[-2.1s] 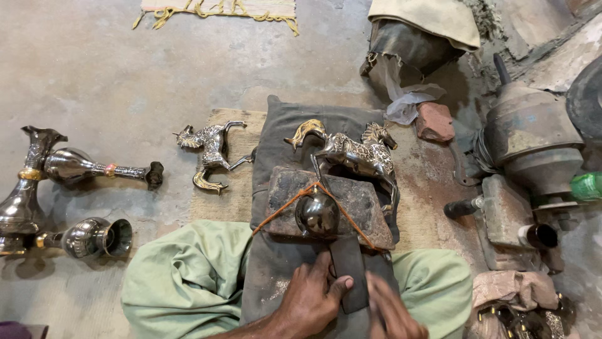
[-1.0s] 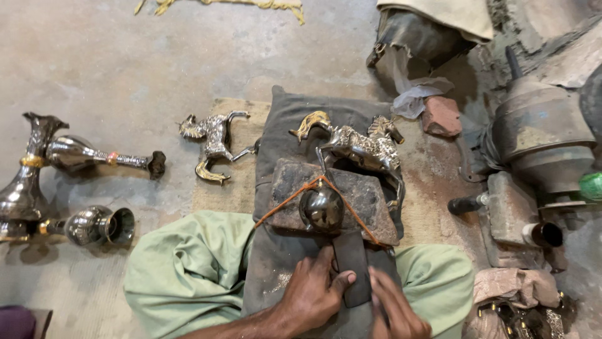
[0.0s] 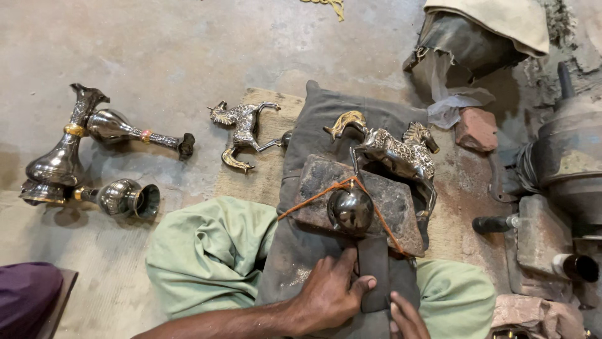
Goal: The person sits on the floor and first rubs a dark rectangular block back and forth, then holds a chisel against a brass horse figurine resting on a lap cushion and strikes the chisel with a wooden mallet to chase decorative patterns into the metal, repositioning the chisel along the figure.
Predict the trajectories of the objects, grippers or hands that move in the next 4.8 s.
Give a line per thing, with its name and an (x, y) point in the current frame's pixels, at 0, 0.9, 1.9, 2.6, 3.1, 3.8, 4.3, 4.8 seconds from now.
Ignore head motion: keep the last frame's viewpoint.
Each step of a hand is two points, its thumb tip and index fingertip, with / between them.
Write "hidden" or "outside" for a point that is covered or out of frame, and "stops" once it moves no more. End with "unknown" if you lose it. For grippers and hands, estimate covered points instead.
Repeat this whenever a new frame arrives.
right hand: (388, 313)/(386, 298) (395, 308)/(389, 293) (396, 303)/(394, 288) (391, 313)/(388, 296) (393, 307)/(391, 290) (395, 312)/(391, 295) (392, 313)/(389, 297) (395, 308)/(390, 292)

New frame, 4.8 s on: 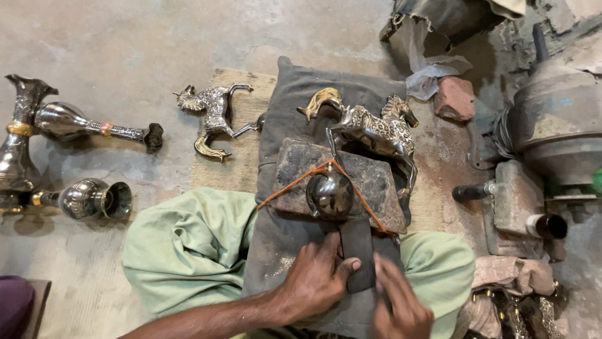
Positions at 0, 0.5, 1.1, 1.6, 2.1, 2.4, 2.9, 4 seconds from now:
dark rectangular sharpening block: (357, 254) (354, 252) (344, 252) (348, 257) (352, 256) (352, 255) (355, 259) (360, 265)
left hand: (358, 261)/(337, 252) (355, 261)/(334, 253) (343, 260)/(325, 254) (347, 265)/(325, 260) (352, 266)/(329, 260) (354, 266)/(333, 258) (356, 271)/(336, 259) (357, 279)/(337, 266)
right hand: (383, 282)/(378, 267) (378, 272)/(374, 256) (371, 282)/(368, 262) (373, 292)/(369, 267) (381, 305)/(374, 281) (379, 279)/(376, 262) (383, 289)/(377, 266) (386, 291)/(383, 272)

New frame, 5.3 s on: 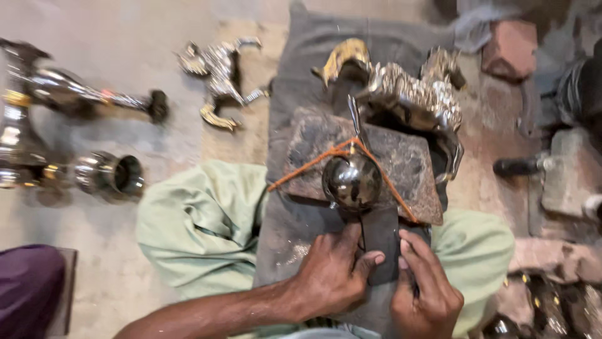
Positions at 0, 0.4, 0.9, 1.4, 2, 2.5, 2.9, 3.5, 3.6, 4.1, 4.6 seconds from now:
dark rectangular sharpening block: (381, 245) (374, 232) (370, 222) (371, 221) (362, 228) (359, 231) (356, 227) (358, 229) (357, 229) (359, 229) (369, 230)
left hand: (379, 256)/(358, 241) (374, 241)/(354, 223) (368, 235)/(351, 216) (369, 232)/(351, 216) (364, 237)/(346, 226) (361, 240)/(341, 230) (358, 237)/(339, 225) (357, 239)/(337, 229) (358, 238)/(338, 229) (363, 238)/(344, 225) (370, 238)/(349, 229)
right hand: (406, 266)/(403, 249) (397, 235)/(393, 222) (384, 219)/(380, 207) (379, 229)/(375, 217) (389, 251)/(387, 238) (385, 255)/(383, 235) (384, 250)/(383, 228) (385, 267)/(381, 242) (385, 255)/(382, 236) (388, 253)/(385, 236) (395, 260)/(390, 240)

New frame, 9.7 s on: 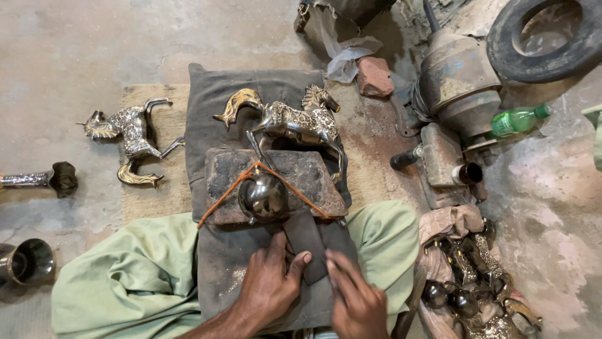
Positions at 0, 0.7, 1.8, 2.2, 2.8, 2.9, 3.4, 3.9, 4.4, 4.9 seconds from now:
thin metal chisel: hidden (340, 221) (334, 253) hidden hidden hidden hidden hidden hidden hidden
right hand: (335, 273)/(326, 253) (331, 234)/(328, 215) (340, 265)/(338, 248) (338, 276)/(334, 261) (335, 267)/(327, 248) (336, 272)/(329, 254) (337, 274)/(330, 258) (336, 275)/(329, 259) (334, 266)/(326, 249) (330, 261)/(325, 247)

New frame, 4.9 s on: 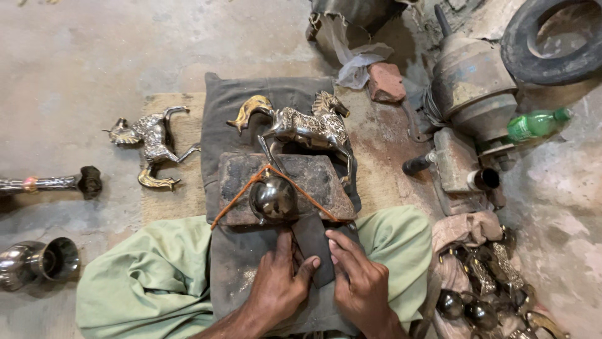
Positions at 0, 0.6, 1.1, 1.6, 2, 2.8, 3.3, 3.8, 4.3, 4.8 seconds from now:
left hand: (316, 260)/(294, 241) (317, 260)/(295, 243) (316, 261)/(296, 242) (315, 261)/(294, 238) (316, 262)/(296, 244) (317, 263)/(295, 236) (317, 266)/(298, 245) (317, 268)/(289, 221) stops
right hand: (340, 266)/(335, 252) (344, 273)/(338, 257) (344, 279)/(339, 264) (345, 278)/(339, 263) (346, 279)/(341, 264) (346, 277)/(340, 262) (344, 272)/(339, 259) (343, 268)/(339, 258) (345, 273)/(340, 260) (345, 280)/(341, 270)

